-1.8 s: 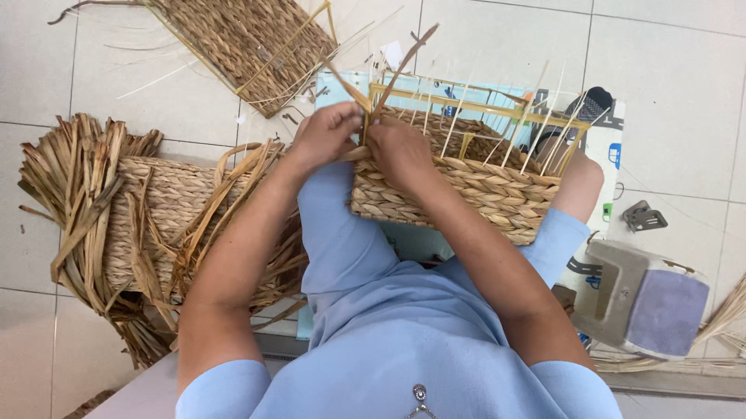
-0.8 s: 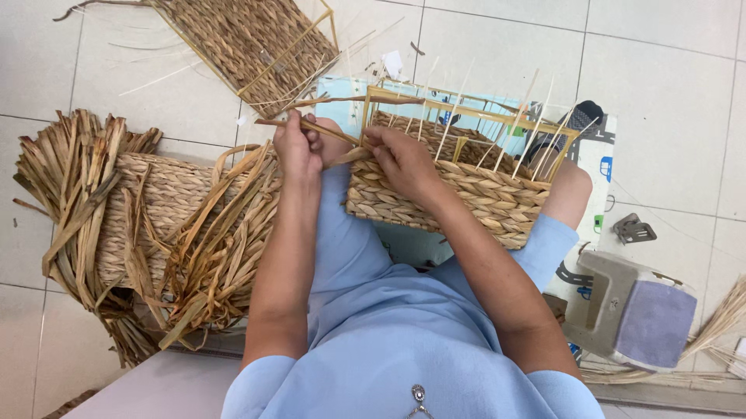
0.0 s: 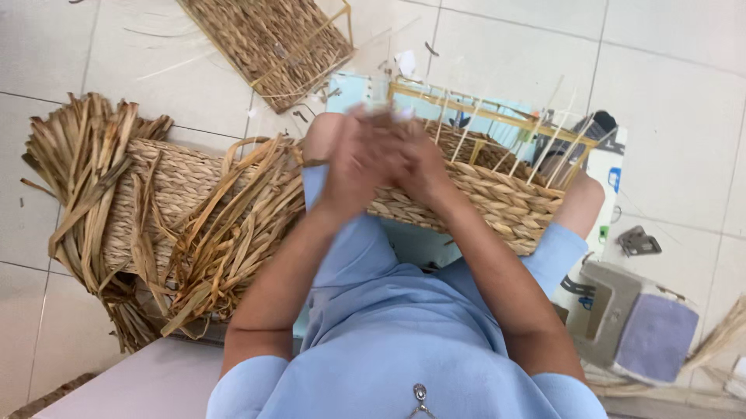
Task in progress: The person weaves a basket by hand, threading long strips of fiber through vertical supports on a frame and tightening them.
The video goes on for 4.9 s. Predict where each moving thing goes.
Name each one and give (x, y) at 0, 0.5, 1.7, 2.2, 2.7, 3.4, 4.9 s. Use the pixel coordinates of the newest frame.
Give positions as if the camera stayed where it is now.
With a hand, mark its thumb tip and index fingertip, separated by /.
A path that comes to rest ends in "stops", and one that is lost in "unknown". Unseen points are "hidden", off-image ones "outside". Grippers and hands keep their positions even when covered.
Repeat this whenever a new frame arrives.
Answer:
tan fiber weaving strands: (382, 130) (403, 186) (404, 207) (465, 172) (426, 200) (436, 203) (469, 178)
left hand: (364, 140)/(378, 120) (366, 139)/(366, 133) (376, 132)/(375, 123) (408, 131)/(406, 124) (396, 130)/(399, 121) (406, 133)/(405, 124) (421, 133)/(418, 132)
right hand: (380, 156)/(371, 140) (390, 178)/(389, 169) (415, 153)/(416, 136) (434, 277)/(440, 274) (410, 157)/(407, 147) (432, 165)/(435, 159) (478, 177)/(485, 173)

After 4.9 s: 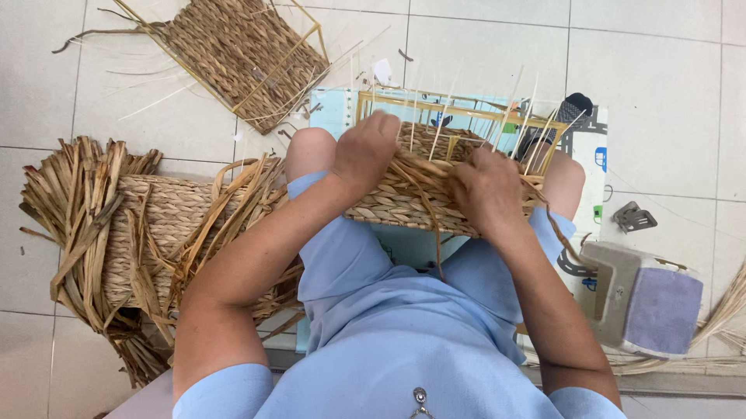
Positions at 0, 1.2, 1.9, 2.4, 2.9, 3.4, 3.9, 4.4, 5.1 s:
partly woven basket on gold wire frame: (449, 166) (446, 170) (448, 165) (433, 167) (433, 167) (433, 167) (433, 167) (433, 167) (443, 169)
tan fiber weaving strands: (434, 180) (431, 187) (448, 169) (433, 169) (433, 169) (433, 169) (433, 169) (433, 169) (476, 185)
long dried fiber strip: hidden hidden hidden hidden (262, 219) (290, 210) (361, 196) (407, 194) (483, 190)
left hand: (391, 143)/(388, 142) (407, 143)/(407, 142) (407, 143)/(404, 139) (236, 202)/(236, 206) (270, 216)/(269, 211) (281, 216)/(282, 209) (194, 240)/(199, 253) (287, 171)/(287, 166) (392, 176)/(395, 172)
right hand: (450, 179)/(456, 174) (446, 167)/(479, 118) (511, 190)/(497, 175) (588, 215)/(601, 195) (523, 212)/(530, 186) (373, 210)/(365, 179) (518, 157)/(512, 153) (575, 145)/(565, 136) (407, 160)/(408, 155)

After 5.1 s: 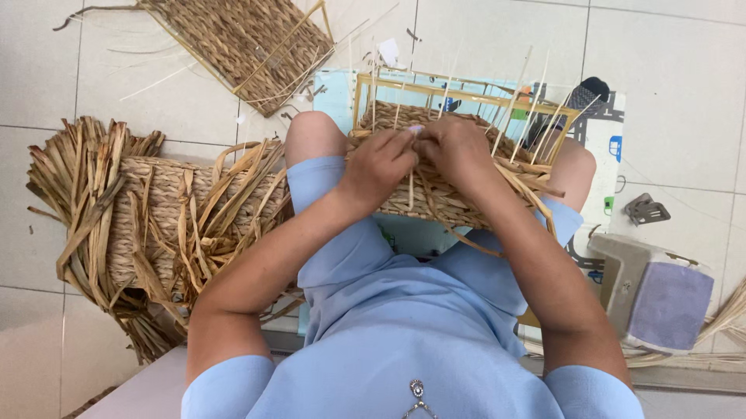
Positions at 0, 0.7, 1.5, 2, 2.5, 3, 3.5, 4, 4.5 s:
partly woven basket on gold wire frame: (460, 154) (460, 154) (465, 157) (458, 166) (453, 160) (458, 155) (460, 157) (451, 157) (446, 157)
tan fiber weaving strands: (495, 172) (460, 158) (461, 172) (461, 183) (474, 159) (481, 144) (449, 162) (460, 173) (458, 175)
long dried fiber strip: (501, 177) (468, 163) (480, 179) (489, 206) (474, 147) (528, 135) (528, 160) (490, 213) (497, 225)
left hand: (407, 160)/(410, 156) (428, 149)/(424, 141) (430, 136)/(435, 128) (437, 138)/(440, 135) (443, 153)/(440, 139) (448, 146)/(445, 139) (445, 146)/(447, 139) (434, 140)/(433, 126) (430, 137)/(432, 131)
right hand: (422, 144)/(423, 139) (487, 153)/(483, 142) (465, 165)/(457, 148) (478, 168)/(482, 164) (501, 154)/(498, 151) (469, 177)/(473, 164) (453, 169)/(458, 166) (441, 151)/(451, 141) (442, 148)/(450, 131)

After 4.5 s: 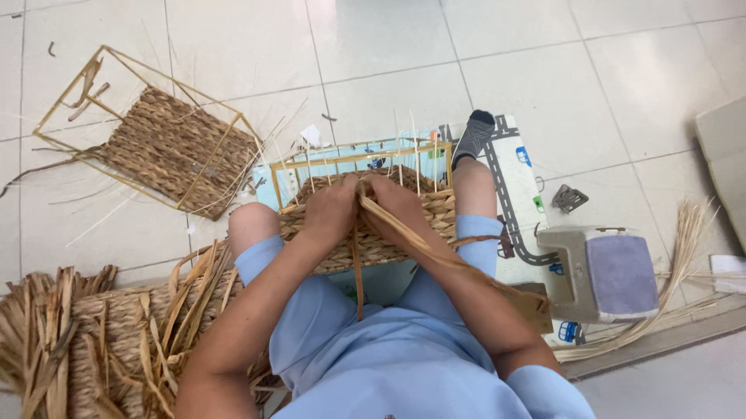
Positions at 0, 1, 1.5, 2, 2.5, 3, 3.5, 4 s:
tan fiber weaving strands: (379, 219) (383, 225) (387, 213) (375, 228) (410, 187) (439, 186) (397, 214) (382, 225)
long dried fiber strip: (431, 250) (451, 258) (417, 177) (421, 177) (463, 166) (475, 171) (494, 130) (390, 150)
left hand: (352, 194)/(352, 189) (358, 187)/(359, 183) (355, 199)/(357, 186) (357, 187)/(354, 185) (362, 184)/(341, 171) (382, 187)/(384, 187) (389, 206)/(391, 202) (369, 203)/(368, 192)
right hand: (361, 201)/(363, 186) (382, 192)/(378, 183) (423, 170)/(425, 170) (417, 191)/(418, 180) (531, 158)/(531, 155) (531, 181)/(533, 182) (613, 82)/(589, 95) (460, 87)/(439, 102)

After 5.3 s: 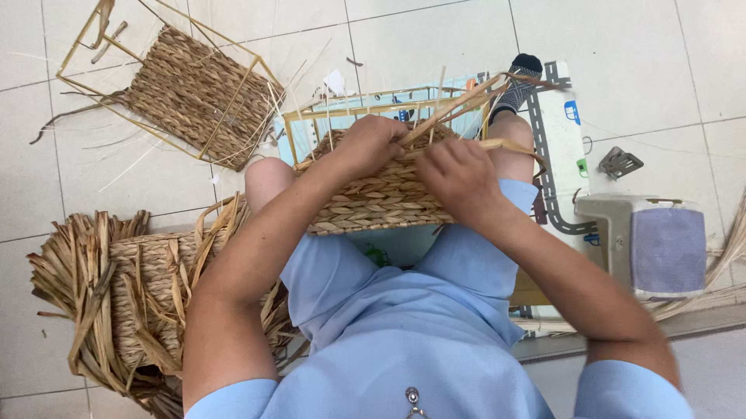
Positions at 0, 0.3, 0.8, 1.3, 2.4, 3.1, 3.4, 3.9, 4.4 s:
tan fiber weaving strands: (478, 145) (430, 181) (424, 174) (439, 198) (455, 180) (456, 160) (459, 160) (460, 168) (462, 166)
long dried fiber strip: (460, 102) (460, 105) (465, 127) (450, 166) (491, 169) (471, 156) (471, 159) (471, 168) (484, 153)
left hand: (401, 156)/(404, 150) (408, 156)/(406, 153) (409, 148)/(408, 144) (407, 143)/(402, 151) (419, 154)/(415, 154) (434, 146)/(427, 144) (438, 151)/(438, 148) (437, 164)/(441, 162) (444, 156)/(442, 149)
right hand: (433, 164)/(434, 156) (425, 173)/(424, 167) (437, 176)/(432, 156) (460, 174)/(456, 168) (456, 134)/(442, 150) (472, 158)/(479, 157) (462, 177)/(464, 164) (465, 179)/(470, 170) (459, 156)/(455, 147)

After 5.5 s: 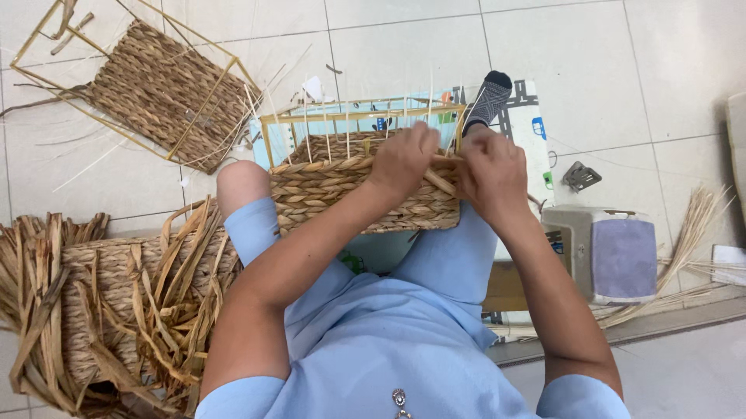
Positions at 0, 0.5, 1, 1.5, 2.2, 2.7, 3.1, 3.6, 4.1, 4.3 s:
tan fiber weaving strands: (443, 177) (458, 153) (456, 166) (459, 163) (454, 169) (461, 150) (458, 133) (466, 159) (459, 152) (458, 158)
long dried fiber strip: (460, 165) (516, 168) (499, 152) (467, 157) (461, 174) (459, 165) (460, 171) (461, 203) (456, 196) (456, 196)
left hand: (427, 149)/(426, 146) (433, 155)/(427, 156) (433, 153)/(428, 145) (439, 161)/(436, 161) (443, 148)/(438, 137) (454, 153)/(446, 152) (450, 147)/(456, 139) (403, 161)/(402, 140) (193, 252)/(198, 260) (201, 253)/(198, 257)
right hand: (459, 169)/(460, 156) (457, 160)/(460, 155) (473, 148)/(457, 157) (472, 159)/(485, 138) (456, 182)/(463, 172) (462, 163)/(462, 155) (463, 140)/(468, 134) (497, 161)/(503, 154) (540, 145)/(537, 146) (516, 154)/(510, 139)

